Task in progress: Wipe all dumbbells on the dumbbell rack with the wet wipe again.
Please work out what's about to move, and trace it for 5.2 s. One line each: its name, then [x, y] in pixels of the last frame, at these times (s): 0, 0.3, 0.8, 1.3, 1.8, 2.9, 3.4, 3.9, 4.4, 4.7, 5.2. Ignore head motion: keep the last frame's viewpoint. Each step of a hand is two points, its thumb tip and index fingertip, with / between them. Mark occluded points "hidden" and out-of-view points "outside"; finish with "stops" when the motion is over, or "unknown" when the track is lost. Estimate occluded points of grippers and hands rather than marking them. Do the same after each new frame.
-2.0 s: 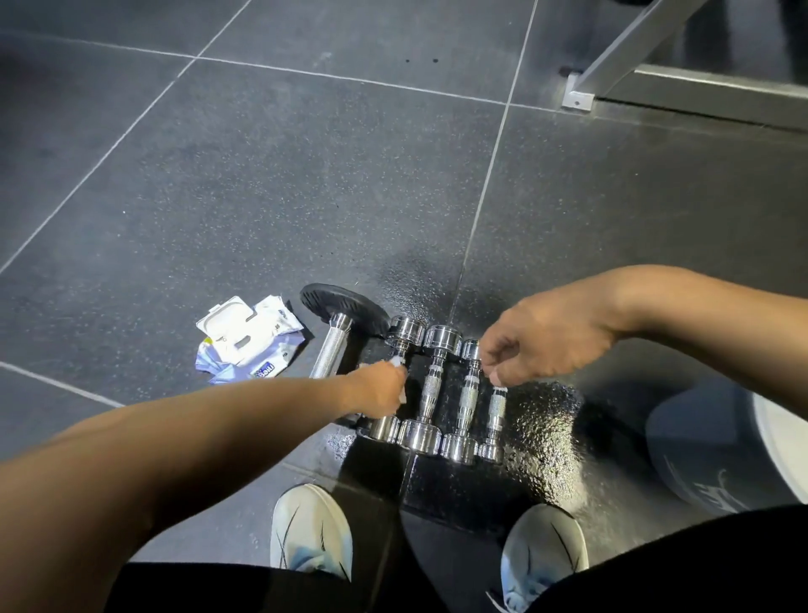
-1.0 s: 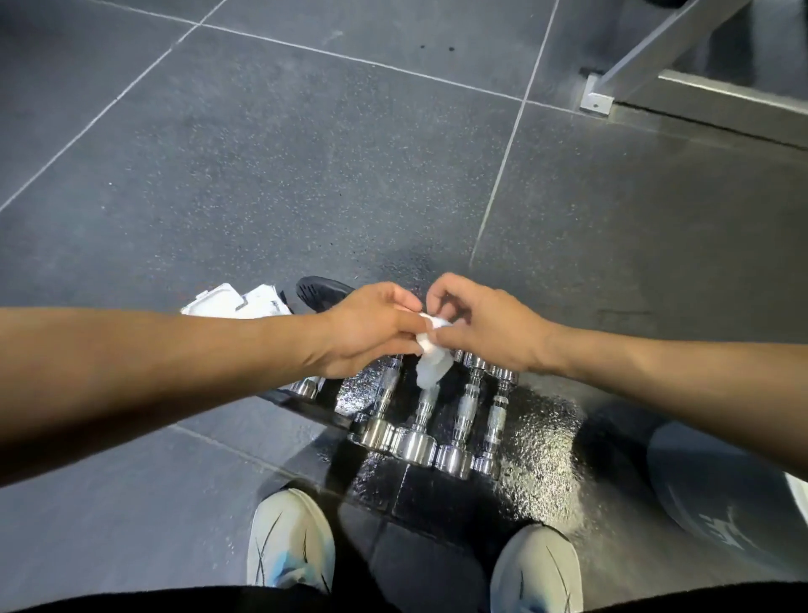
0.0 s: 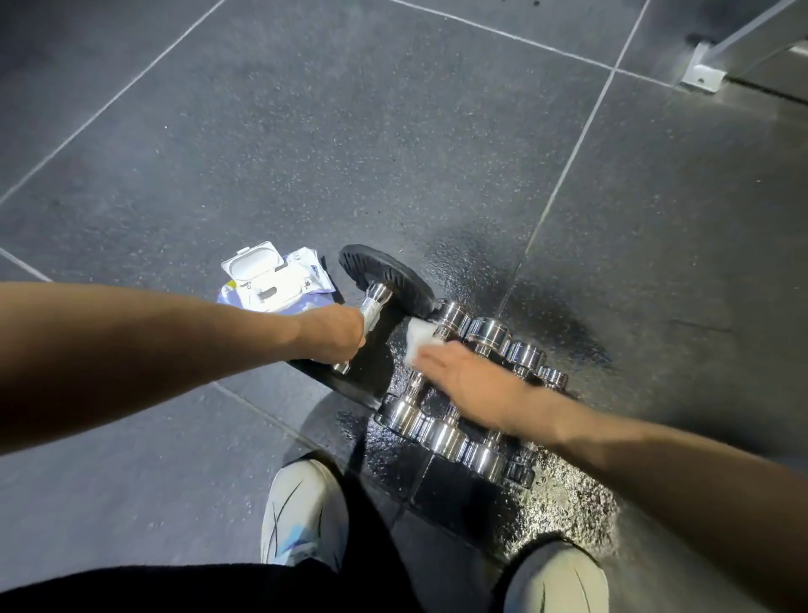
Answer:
white wet wipe: [422, 337] [427, 342] [436, 372] [466, 371] [472, 375] [490, 366] [513, 383] [512, 392] [501, 418] [531, 370] [530, 434]
right hand: [464, 382]/[409, 358] [492, 368]/[421, 330] [455, 397]/[438, 396] [487, 385]/[464, 380] [503, 388]/[464, 370] [509, 382]/[481, 362] [546, 396]/[505, 365] [540, 405]/[501, 372] [528, 432]/[489, 395] [549, 394]/[529, 362] [541, 453]/[520, 436]

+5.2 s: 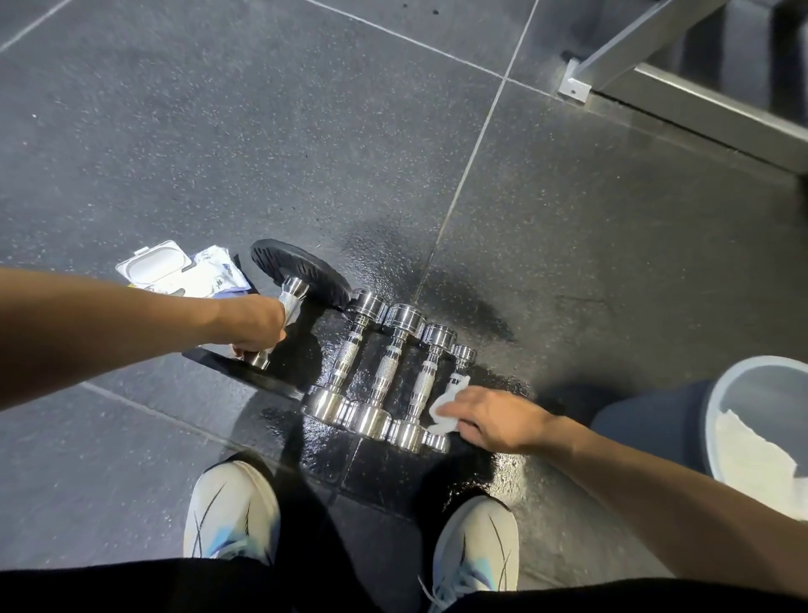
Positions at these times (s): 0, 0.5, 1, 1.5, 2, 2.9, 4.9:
white wet wipe: [446, 406] [444, 408] [452, 375] [453, 383] [452, 369] [470, 358] [447, 385]
right hand: [454, 420]/[439, 409] [454, 416]/[434, 411] [467, 376]/[455, 374] [465, 398]/[456, 396] [476, 376]/[463, 368] [494, 367]/[478, 338] [455, 391]/[457, 393]

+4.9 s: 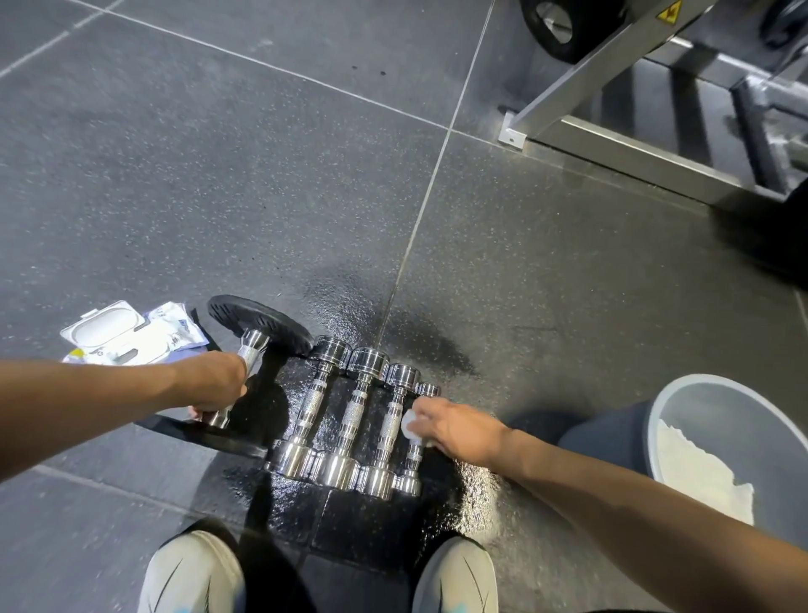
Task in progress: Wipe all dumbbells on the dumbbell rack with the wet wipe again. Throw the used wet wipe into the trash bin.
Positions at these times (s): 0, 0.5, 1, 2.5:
white wet wipe: [413, 426] [414, 419] [415, 413] [798, 204]
left hand: [245, 382]/[232, 381] [240, 382]/[228, 382] [244, 381]/[232, 374] [779, 211]/[755, 207]
right hand: [421, 432]/[423, 433] [418, 436]/[426, 443] [413, 429]/[420, 437] outside

